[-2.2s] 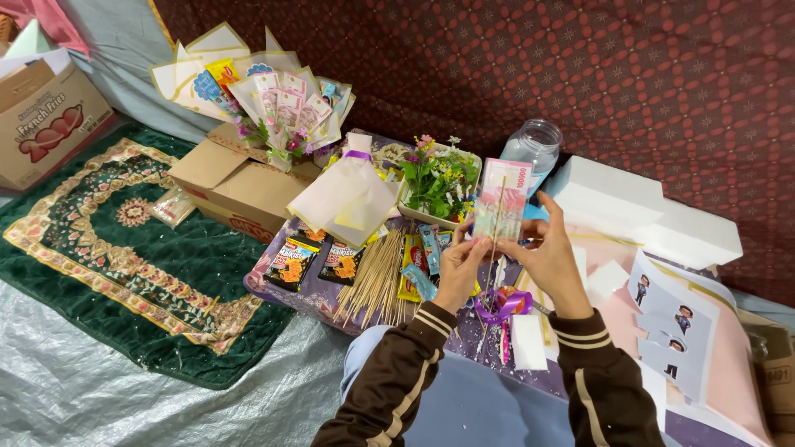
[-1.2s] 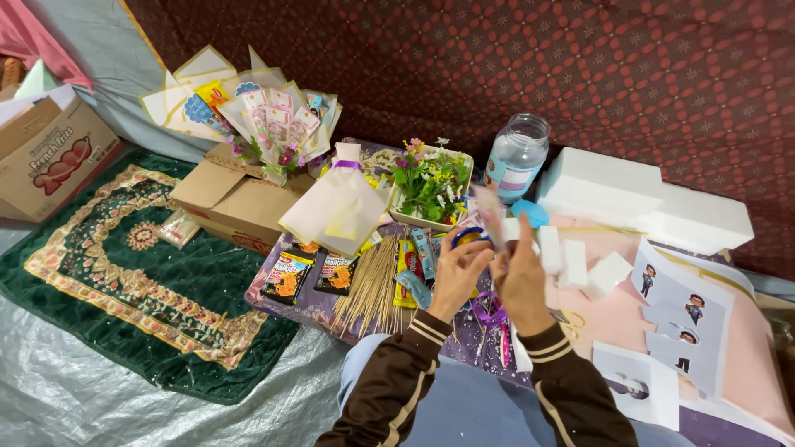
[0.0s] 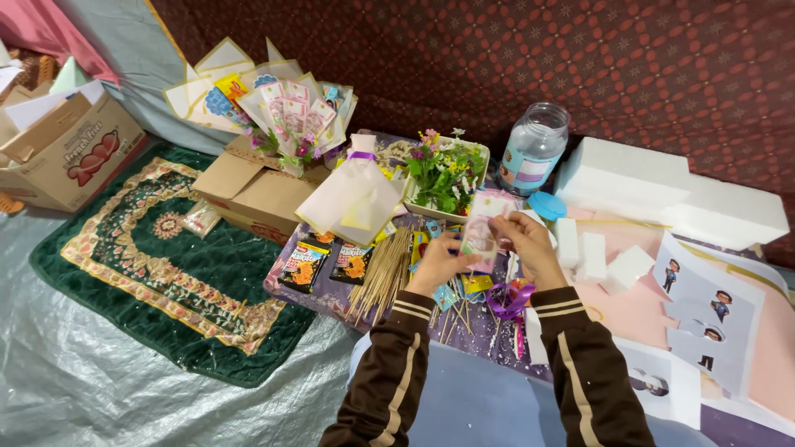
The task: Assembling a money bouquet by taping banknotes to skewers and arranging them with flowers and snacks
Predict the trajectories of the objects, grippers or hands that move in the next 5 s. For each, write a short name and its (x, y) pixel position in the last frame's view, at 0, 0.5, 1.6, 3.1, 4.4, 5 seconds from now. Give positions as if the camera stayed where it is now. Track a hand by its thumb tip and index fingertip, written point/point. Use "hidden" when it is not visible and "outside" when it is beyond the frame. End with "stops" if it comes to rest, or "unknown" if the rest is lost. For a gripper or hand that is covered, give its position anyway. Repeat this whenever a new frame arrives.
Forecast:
pink banknote taped to a skewer: (484, 231) (441, 241) (419, 254) stops
blue tape dispenser: hidden (398, 224) (454, 213) (475, 275) (482, 279) (482, 279)
pink banknote in a clear sleeve: hidden hidden hidden (514, 245) (509, 268) (516, 240)
left hand: (480, 256)/(470, 250) (387, 224)/(396, 214) (439, 212)/(426, 199) (477, 246)/(475, 256) (502, 241)/(499, 203) (520, 265)/(515, 228)
right hand: (497, 218)/(502, 217) (444, 247)/(449, 238) (515, 241)/(519, 237) (525, 233)/(533, 218) (519, 241)/(517, 236) (528, 240)/(522, 237)

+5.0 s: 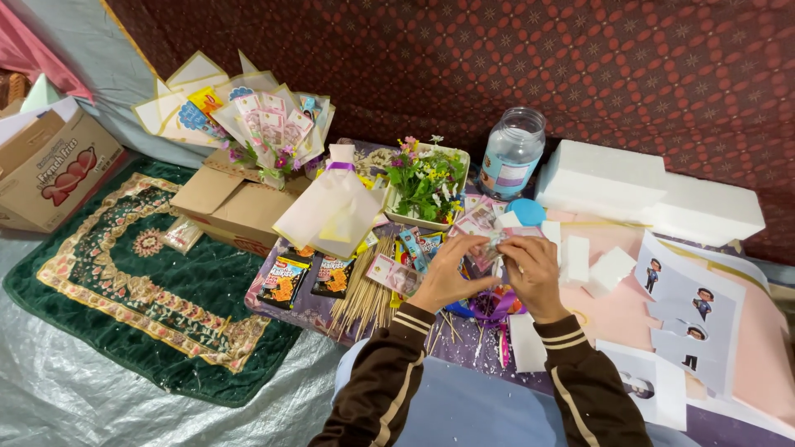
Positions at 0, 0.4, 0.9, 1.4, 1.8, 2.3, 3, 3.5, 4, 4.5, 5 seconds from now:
pink banknote in a clear sleeve: (492, 252) (504, 240) (484, 257) (492, 272) (488, 272) (487, 275) (490, 257) (482, 250) (466, 234) (513, 232) (515, 235)
left hand: (497, 277)/(490, 241) (497, 272)/(487, 265) (476, 252)/(474, 232) (468, 245)/(476, 241) (472, 250)/(473, 247) (482, 264)/(476, 248) (454, 239)/(456, 235) (449, 235)/(451, 232) (428, 228)/(430, 225) (498, 277)/(481, 241) (476, 254)/(457, 221)
right hand: (505, 251)/(499, 248) (506, 254)/(500, 252) (491, 278)/(483, 257) (496, 255)/(490, 256) (494, 255)/(493, 254) (488, 259)/(488, 257) (528, 267)/(534, 229) (512, 265)/(514, 245) (525, 251)/(521, 248) (507, 245)/(504, 246) (504, 247)/(503, 258)

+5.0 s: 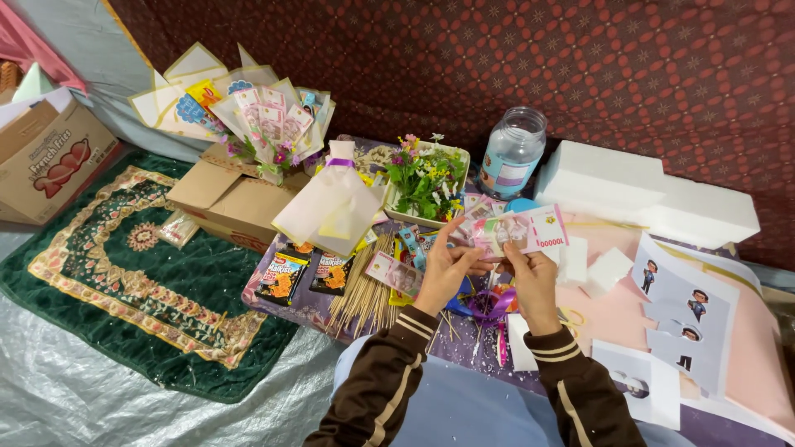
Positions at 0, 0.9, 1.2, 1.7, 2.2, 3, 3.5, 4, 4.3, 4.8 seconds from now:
pink banknote in a clear sleeve: (518, 232) (511, 234) (510, 232) (508, 233) (512, 238) (531, 236) (531, 234) (524, 242) (530, 239) (524, 248)
left hand: (480, 251)/(461, 218) (460, 236)/(465, 232) (461, 237)/(462, 231) (470, 244)/(463, 232) (475, 252)/(480, 257) (488, 256)/(490, 254) (473, 247)/(473, 249) (481, 250)/(478, 250) (478, 247)/(471, 242) (468, 242)/(464, 248)
right hand: (507, 245)/(505, 255) (508, 245)/(510, 245) (538, 235)/(536, 236) (536, 238)/(537, 238) (523, 240)/(500, 255) (498, 245)/(497, 257) (502, 245)/(500, 260) (490, 253)/(493, 275) (496, 247)/(500, 280) (496, 250)/(497, 277)

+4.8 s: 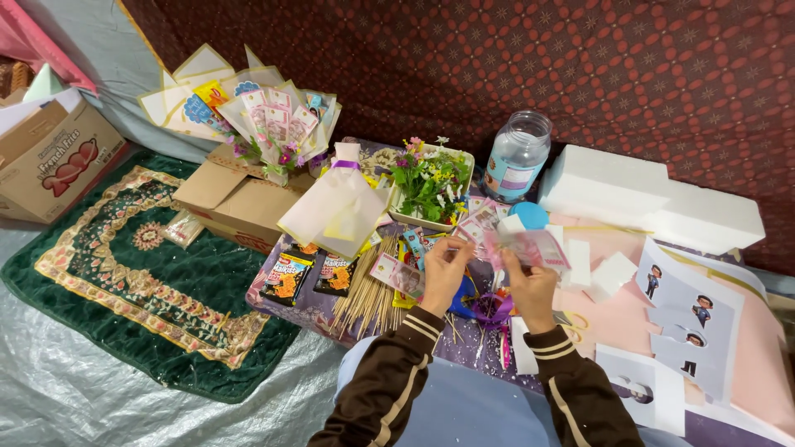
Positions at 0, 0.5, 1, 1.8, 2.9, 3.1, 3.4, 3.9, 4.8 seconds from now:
pink banknote in a clear sleeve: (529, 251) (518, 234) (488, 249) (487, 226) (484, 235) (483, 236) (487, 229) (472, 227) (371, 206)
left hand: (473, 244)/(469, 250) (484, 259)/(488, 239) (483, 254)/(483, 248) (476, 246)/(473, 244) (474, 245)/(465, 245) (474, 246)/(465, 246) (479, 250)/(478, 241) (480, 256)/(458, 233) (385, 224)/(378, 212)
right hand: (501, 252)/(501, 279) (504, 257)/(510, 256) (502, 261)/(499, 241) (500, 247)/(503, 245) (498, 249)/(507, 254) (499, 251)/(517, 239) (501, 248)/(522, 231) (487, 255)/(510, 226) (400, 301)/(401, 282)

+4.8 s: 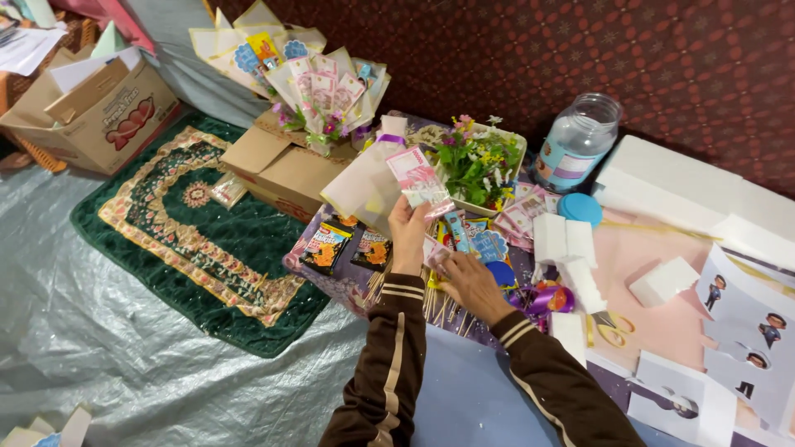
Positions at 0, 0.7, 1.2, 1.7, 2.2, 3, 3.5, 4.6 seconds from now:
pink banknote in a clear sleeve: (419, 183) (406, 183) (407, 181) (413, 181) (412, 175) (534, 223) (534, 212) (533, 221)
bamboo skewer: hidden hidden (482, 255) (471, 252) (459, 253) (557, 237) (533, 243) (530, 252)
left hand: (432, 203)/(425, 190) (412, 203)/(407, 188) (415, 201)/(410, 187) (419, 198)/(414, 189) (414, 194)/(412, 187) (531, 233)/(535, 220) (535, 229)/(540, 207) (542, 227)/(537, 204)
right hand: (437, 282)/(440, 263) (424, 268)/(430, 274) (464, 262)/(460, 264) (458, 269)/(454, 251) (458, 265)/(447, 242) (548, 263)/(541, 264) (533, 269)/(528, 266) (528, 277)/(522, 276)

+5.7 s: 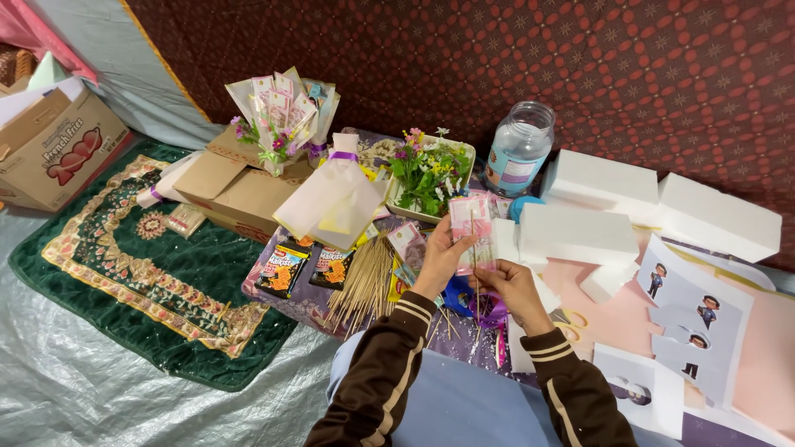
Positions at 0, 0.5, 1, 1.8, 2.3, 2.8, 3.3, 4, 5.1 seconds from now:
blue tape dispenser: (458, 296) (458, 296) (458, 296) (453, 293) (532, 241) (523, 242) (528, 255) (523, 270) (512, 258)
pink banknote in a clear sleeve: (472, 235) (472, 239) (469, 233) (450, 226) (476, 241) (486, 250) (492, 266) (493, 266) (484, 248)
bamboo skewer: (475, 266) (472, 270) (471, 263) (456, 258) (472, 272) (473, 283) (469, 296) (470, 295) (473, 281)
left hand: (479, 237)/(468, 210) (473, 230)/(468, 210) (475, 236)/(473, 228) (456, 225)/(452, 217) (480, 241)/(464, 204) (493, 260)/(490, 246) (491, 279)/(494, 260) (489, 282)/(489, 266) (492, 258)/(491, 247)
right hand: (474, 269)/(476, 271) (468, 272)/(471, 272) (494, 265)/(492, 265) (458, 319)/(452, 272) (515, 268)/(548, 214) (509, 264)/(532, 233) (511, 270)/(520, 236) (521, 257)/(517, 265) (531, 258)/(524, 245)

